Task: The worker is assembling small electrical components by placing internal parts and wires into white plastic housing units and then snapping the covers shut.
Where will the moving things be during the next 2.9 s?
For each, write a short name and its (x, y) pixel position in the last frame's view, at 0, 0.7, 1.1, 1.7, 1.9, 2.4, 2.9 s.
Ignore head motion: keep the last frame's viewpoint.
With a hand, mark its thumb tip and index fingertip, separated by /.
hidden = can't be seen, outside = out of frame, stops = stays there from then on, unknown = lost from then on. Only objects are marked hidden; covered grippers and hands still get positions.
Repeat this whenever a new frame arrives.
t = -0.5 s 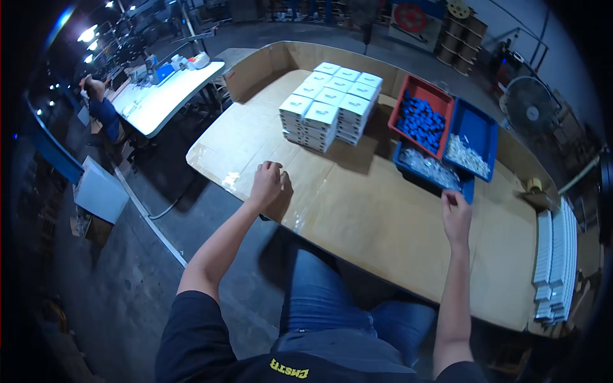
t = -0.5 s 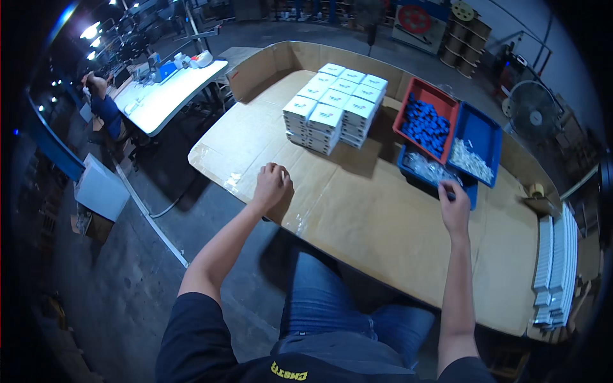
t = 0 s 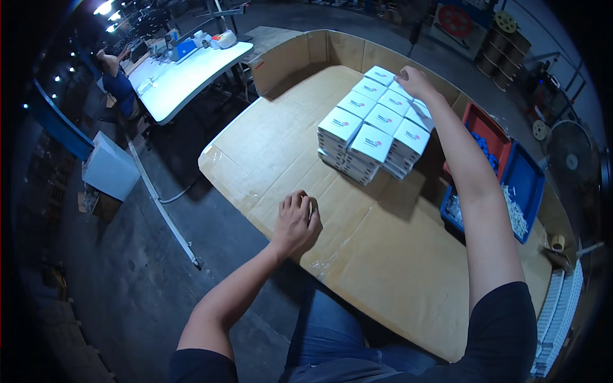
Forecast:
small white printed carton: (379, 75) (380, 75) (388, 59) (558, 227) (555, 294) (528, 333) (475, 356)
left hand: (315, 213)/(311, 200) (315, 216)/(311, 203) (317, 214)/(312, 200) (311, 210)/(307, 195) (307, 204)/(305, 188) (378, 247)/(376, 230) (464, 326)/(475, 309)
right hand: (395, 77)/(404, 73) (380, 78)/(395, 84) (387, 56)/(395, 55) (523, 199)/(540, 186) (530, 261)/(549, 246) (515, 310)/(533, 295) (468, 344)/(487, 324)

